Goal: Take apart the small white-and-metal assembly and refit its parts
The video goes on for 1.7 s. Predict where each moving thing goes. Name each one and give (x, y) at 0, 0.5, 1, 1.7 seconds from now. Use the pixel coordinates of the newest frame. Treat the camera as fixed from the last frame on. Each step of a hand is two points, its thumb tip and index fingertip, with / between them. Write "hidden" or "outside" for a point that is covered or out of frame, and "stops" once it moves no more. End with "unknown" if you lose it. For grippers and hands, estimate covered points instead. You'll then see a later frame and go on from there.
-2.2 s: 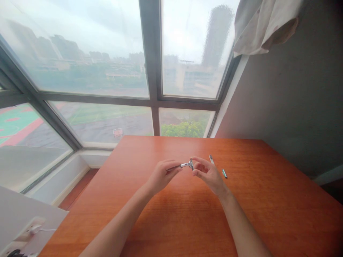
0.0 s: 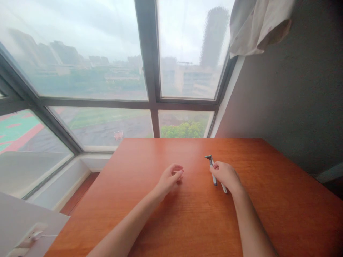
white and metal razor: (212, 170) (210, 169) (211, 166) (208, 160)
right hand: (212, 168)/(213, 172) (211, 170)/(212, 171) (212, 169)/(213, 170) (198, 162)/(196, 170)

